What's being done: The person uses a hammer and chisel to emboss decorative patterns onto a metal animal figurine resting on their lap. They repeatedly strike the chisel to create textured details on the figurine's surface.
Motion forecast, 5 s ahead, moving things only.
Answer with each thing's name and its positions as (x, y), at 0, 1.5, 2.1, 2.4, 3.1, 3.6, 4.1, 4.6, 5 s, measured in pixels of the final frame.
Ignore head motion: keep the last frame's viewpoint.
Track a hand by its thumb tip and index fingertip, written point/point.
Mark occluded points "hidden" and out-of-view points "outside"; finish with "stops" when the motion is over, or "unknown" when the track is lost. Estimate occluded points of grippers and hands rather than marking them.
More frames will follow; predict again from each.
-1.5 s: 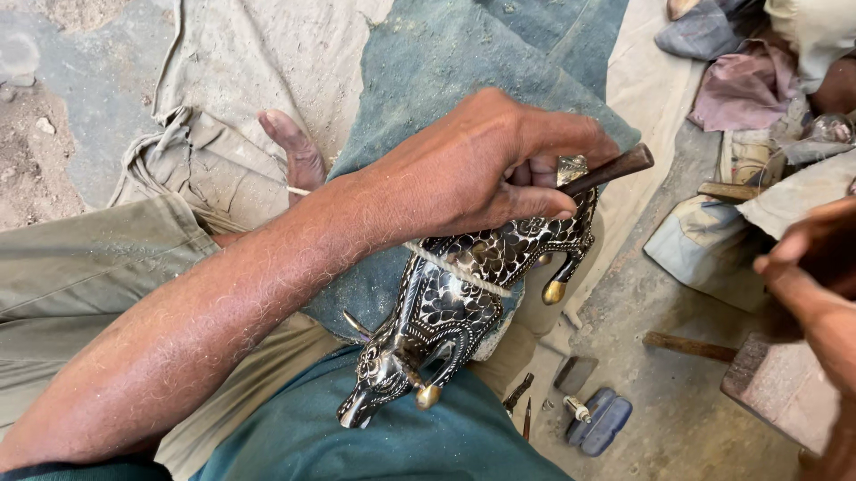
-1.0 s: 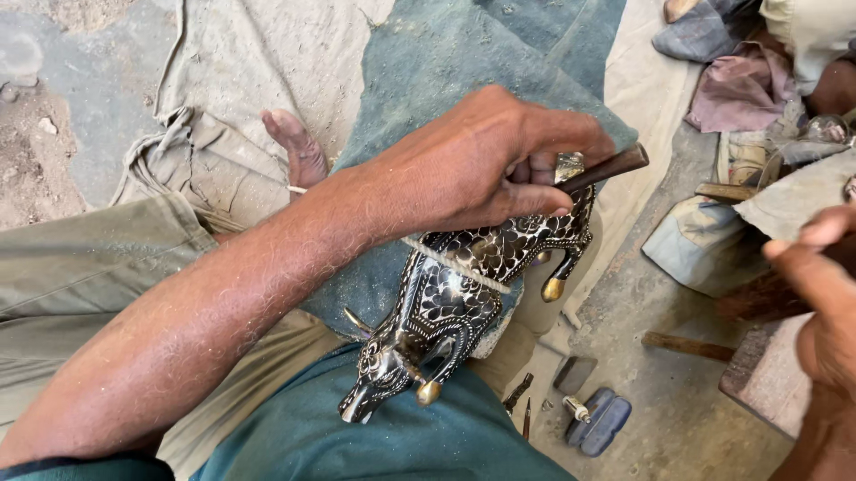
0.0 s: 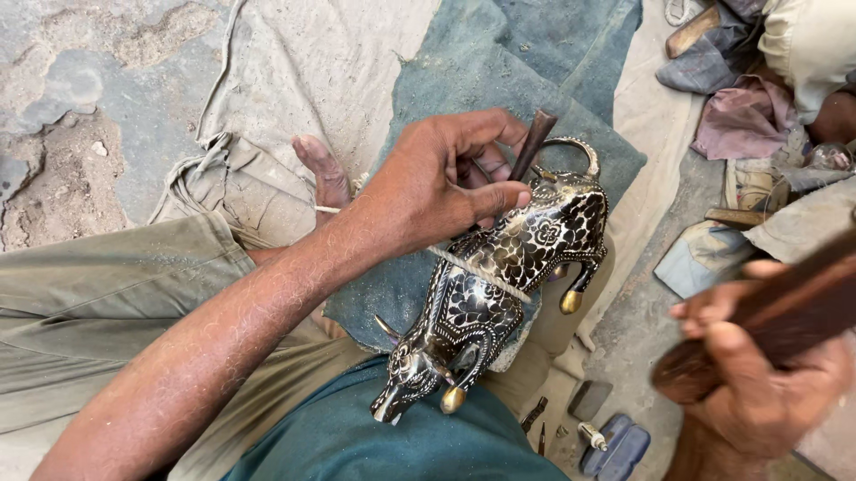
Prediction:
dark metal chisel: (523, 160) (533, 188) (533, 188) (534, 188) (529, 166) (514, 176) (512, 173) (515, 175) (520, 176)
wooden mallet stick: (782, 314) (768, 155) (728, 130) (682, 185) (730, 131) (800, 203) (780, 92) (798, 163) (797, 184)
left hand: (525, 196)/(529, 159) (532, 222)/(540, 176) (530, 221)/(540, 161) (529, 222)/(539, 175) (529, 198)/(537, 155) (520, 201)/(516, 167) (520, 203)/(522, 142) (520, 200)/(519, 159) (526, 202)/(530, 156)
right hand: (709, 318)/(746, 297) (712, 249)/(710, 222) (713, 259)/(730, 245) (712, 258)/(722, 242) (734, 233)/(738, 201) (737, 218)/(759, 195) (732, 193)/(751, 160) (729, 155)/(759, 113) (733, 185)/(746, 157)

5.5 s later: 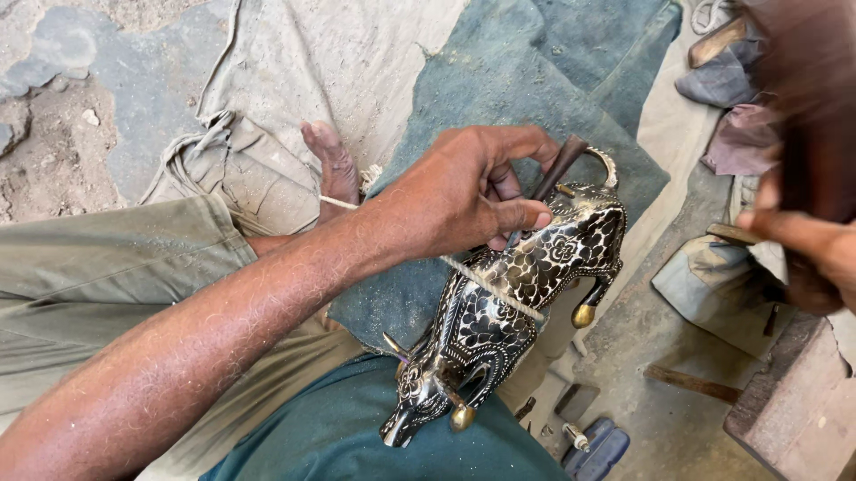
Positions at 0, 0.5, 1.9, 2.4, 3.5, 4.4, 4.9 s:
wooden mallet stick: (816, 120) (808, 201) (701, 150) (688, 164) (677, 154) (686, 166) (775, 113)
left hand: (548, 217)/(559, 165) (534, 216)/(536, 178) (545, 230)/(556, 183) (543, 223)/(553, 178) (545, 223)/(552, 173) (544, 228)/(548, 186) (548, 229)/(562, 176)
right hand: (752, 252)/(767, 232) (754, 239)/(760, 212) (736, 249)/(746, 237) (742, 235)/(749, 206) (727, 229)/(731, 198) (734, 231)/(740, 203) (747, 225)/(743, 189)

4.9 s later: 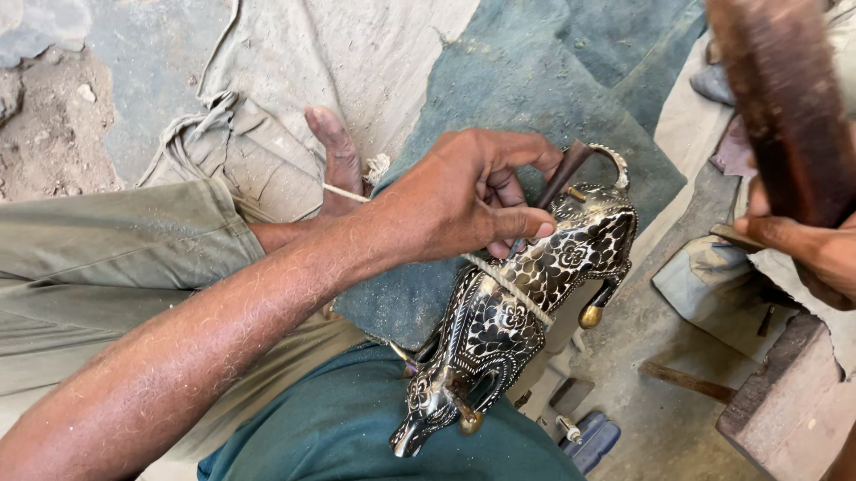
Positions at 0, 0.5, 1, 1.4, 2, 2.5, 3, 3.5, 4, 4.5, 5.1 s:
dark metal chisel: (550, 195) (542, 197) (539, 192) (524, 186) (369, 184) (389, 182) (561, 215) (572, 221) (567, 230) (562, 225) (565, 236)
wooden mallet stick: (786, 114) (704, 141) (706, 151) (817, 163) (639, 243) (537, 284) (678, 328) (707, 276) (615, 263) (668, 376) (631, 260)
left hand: (552, 226)/(568, 173) (546, 228)/(547, 195) (547, 225)/(550, 188) (526, 217)/(534, 184) (389, 210)/(381, 183) (401, 210)/(402, 164) (551, 246)/(569, 202) (558, 251)/(588, 205) (562, 250)/(594, 208) (550, 258)/(542, 225) (554, 264)/(577, 215)
right hand: (750, 226)/(749, 189) (743, 234)/(754, 206) (738, 216)/(748, 197) (728, 203)/(738, 170) (581, 280)/(600, 256) (504, 299)/(514, 286) (608, 341)/(654, 302) (618, 324)/(650, 313) (617, 329)/(644, 320) (618, 361)/(648, 338) (620, 330)/(650, 302)

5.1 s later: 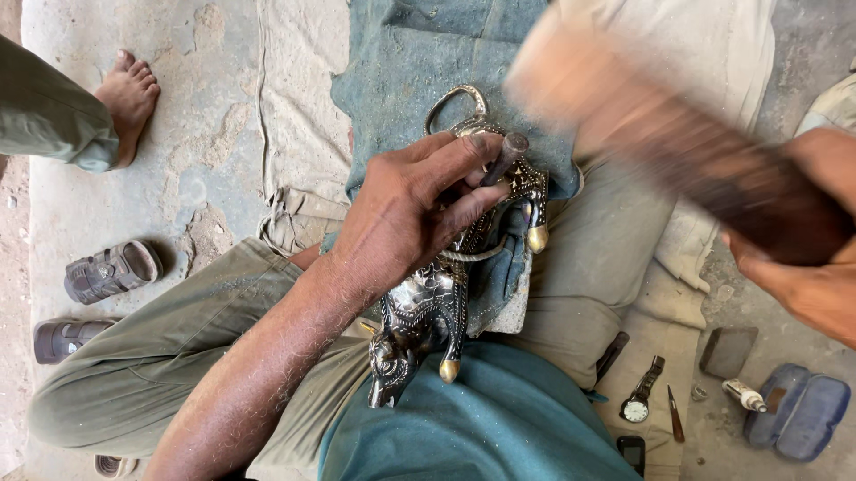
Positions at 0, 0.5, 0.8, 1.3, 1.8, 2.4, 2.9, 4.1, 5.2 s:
dark metal chisel: (498, 168) (502, 167) (505, 166) (498, 161) (503, 161) (507, 163) (508, 164) (520, 209) (412, 147)
wooden mallet stick: (682, 154) (670, 145) (793, 123) (829, 143) (836, 151) (834, 151) (789, 126) (697, 179) (623, 291)
left hand: (501, 198)/(499, 144) (508, 198)/(513, 142) (514, 198)/(520, 145) (503, 199)/(501, 136) (509, 197)/(508, 135) (509, 198)/(512, 138) (512, 201)/(518, 136) (513, 232)/(530, 186) (429, 174)/(418, 135)
right hand: (704, 239)/(736, 190) (704, 227)/(728, 202) (729, 212)/(750, 187) (734, 206)/(759, 177) (731, 219)/(761, 191) (720, 202)/(748, 181) (716, 227)/(738, 212) (683, 280)/(706, 259) (588, 288)/(596, 271)

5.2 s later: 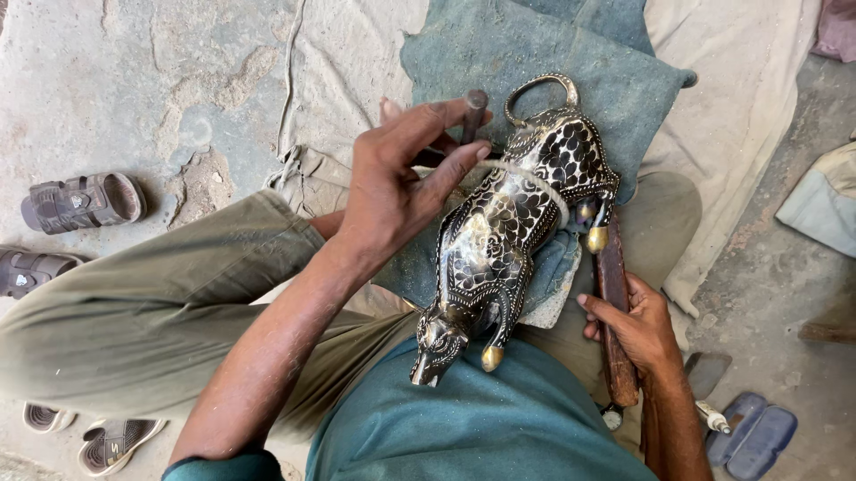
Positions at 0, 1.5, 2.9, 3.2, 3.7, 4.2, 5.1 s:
dark metal chisel: (471, 127) (538, 196) (531, 192) (531, 194) (533, 194) (534, 189) (544, 207)
wooden mallet stick: (614, 305) (691, 158) (707, 142) (717, 142) (755, 221) (763, 166) (678, 206)
left hand: (482, 158)/(479, 116) (532, 231)/(543, 171) (528, 231)/(531, 173) (525, 235)/(526, 181) (526, 235)/(531, 185) (531, 228)/(538, 173) (543, 238)/(557, 194)
right hand: (583, 297)/(590, 283) (704, 241)/(711, 225) (733, 226)/(694, 213) (766, 230)/(711, 222) (687, 219)/(706, 248) (691, 224)/(707, 209) (707, 260)/(717, 233)

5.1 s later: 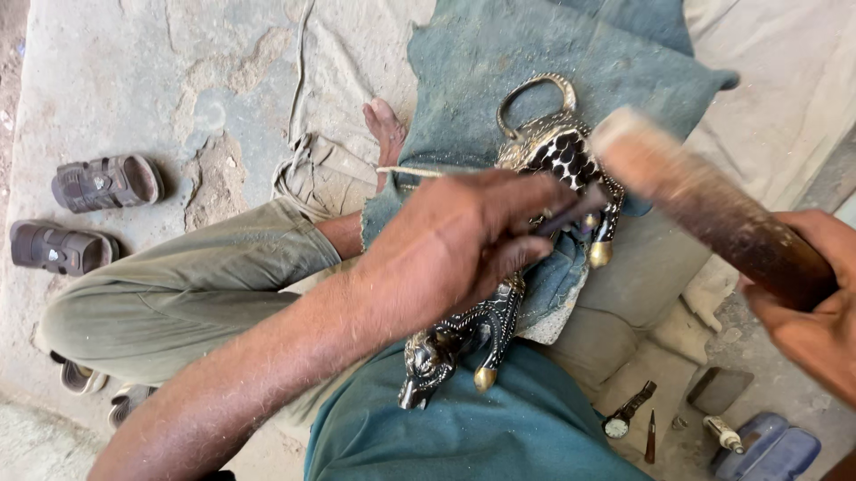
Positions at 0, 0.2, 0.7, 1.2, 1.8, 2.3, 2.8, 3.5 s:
dark metal chisel: (559, 219) (450, 205) (330, 212) (493, 175) (620, 180) (592, 176) (584, 210) (587, 211)
wooden mallet stick: (716, 211) (811, 244) (689, 318) (704, 314) outside outside (819, 315) outside
left hand: (555, 253)/(574, 206) (462, 239)/(454, 192) (337, 220)/(330, 201) (490, 221)/(487, 188) (603, 227)/(642, 148) (588, 234)/(605, 157) (566, 254)/(592, 185) (567, 254)/(601, 184)
right hand: (743, 273)/(758, 244) (711, 303)/(741, 278) (634, 335)/(649, 326) (642, 334)/(653, 324) outside (839, 312)/outside (736, 325)/(788, 280) (777, 303)/(788, 272)

